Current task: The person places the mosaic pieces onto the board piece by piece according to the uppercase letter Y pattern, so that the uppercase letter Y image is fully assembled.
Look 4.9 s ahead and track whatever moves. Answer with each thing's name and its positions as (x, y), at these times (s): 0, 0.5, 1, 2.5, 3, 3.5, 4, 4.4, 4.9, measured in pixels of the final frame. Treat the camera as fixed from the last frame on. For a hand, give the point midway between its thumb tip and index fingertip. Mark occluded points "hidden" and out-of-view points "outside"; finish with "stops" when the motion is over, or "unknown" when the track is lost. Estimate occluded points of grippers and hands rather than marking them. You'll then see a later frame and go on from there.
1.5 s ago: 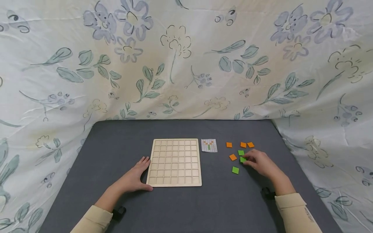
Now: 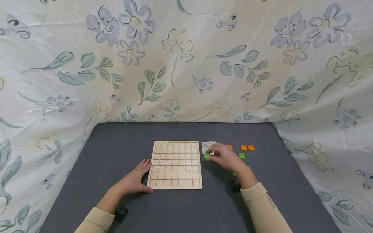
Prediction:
green square mosaic tile: (207, 155) (196, 157) (185, 163) (176, 173) stops
right hand: (208, 158) (197, 160) (186, 165) (176, 176) (182, 170) (199, 165) (219, 159) (232, 154) (243, 155)

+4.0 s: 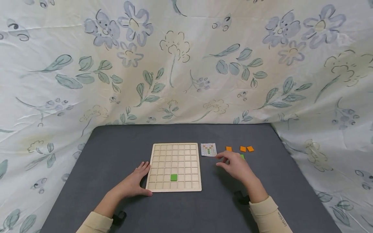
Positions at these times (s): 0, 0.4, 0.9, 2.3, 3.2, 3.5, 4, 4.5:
green square mosaic tile: (242, 157) (242, 157) (241, 157) (238, 157) (222, 153) (214, 154) (202, 156) (194, 158)
right hand: (217, 162) (230, 158) (242, 159) (241, 160) (226, 155) (216, 156) (204, 158) (195, 160)

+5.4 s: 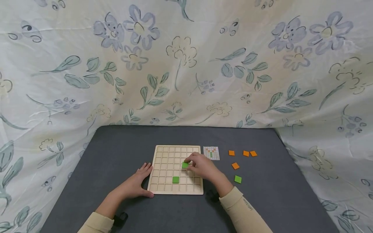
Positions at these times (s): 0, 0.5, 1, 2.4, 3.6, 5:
green square mosaic tile: (185, 166) (179, 169) (176, 173) stops
right hand: (186, 167) (180, 170) (177, 174) (186, 169) (225, 167) (237, 181)

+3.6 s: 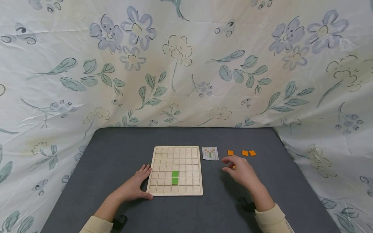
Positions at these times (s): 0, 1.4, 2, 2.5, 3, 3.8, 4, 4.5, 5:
green square mosaic tile: hidden (234, 177) (221, 168) (207, 165) (194, 163) (177, 168) stops
right hand: (224, 167) (236, 180) (222, 170) (209, 167) (196, 165) (178, 169) (177, 171) (174, 170) (182, 163)

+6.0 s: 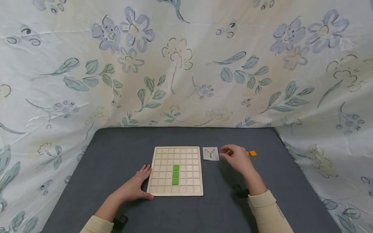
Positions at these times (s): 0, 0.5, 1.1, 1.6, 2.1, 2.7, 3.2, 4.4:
orange square mosaic tile: (253, 153) (253, 153) (253, 153) (252, 154) (251, 156) (247, 155) (232, 155) (206, 158)
right hand: (222, 153) (243, 154) (256, 155) (255, 156) (255, 158) (249, 157) (234, 157) (207, 160)

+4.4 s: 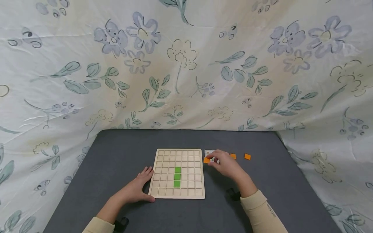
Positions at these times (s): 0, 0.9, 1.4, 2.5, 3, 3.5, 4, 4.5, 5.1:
orange square mosaic tile: (207, 161) (189, 161) (180, 160) (165, 159) stops
right hand: (208, 163) (191, 162) (182, 161) (166, 160) (167, 158) (177, 156) (192, 158) (207, 161) (227, 161)

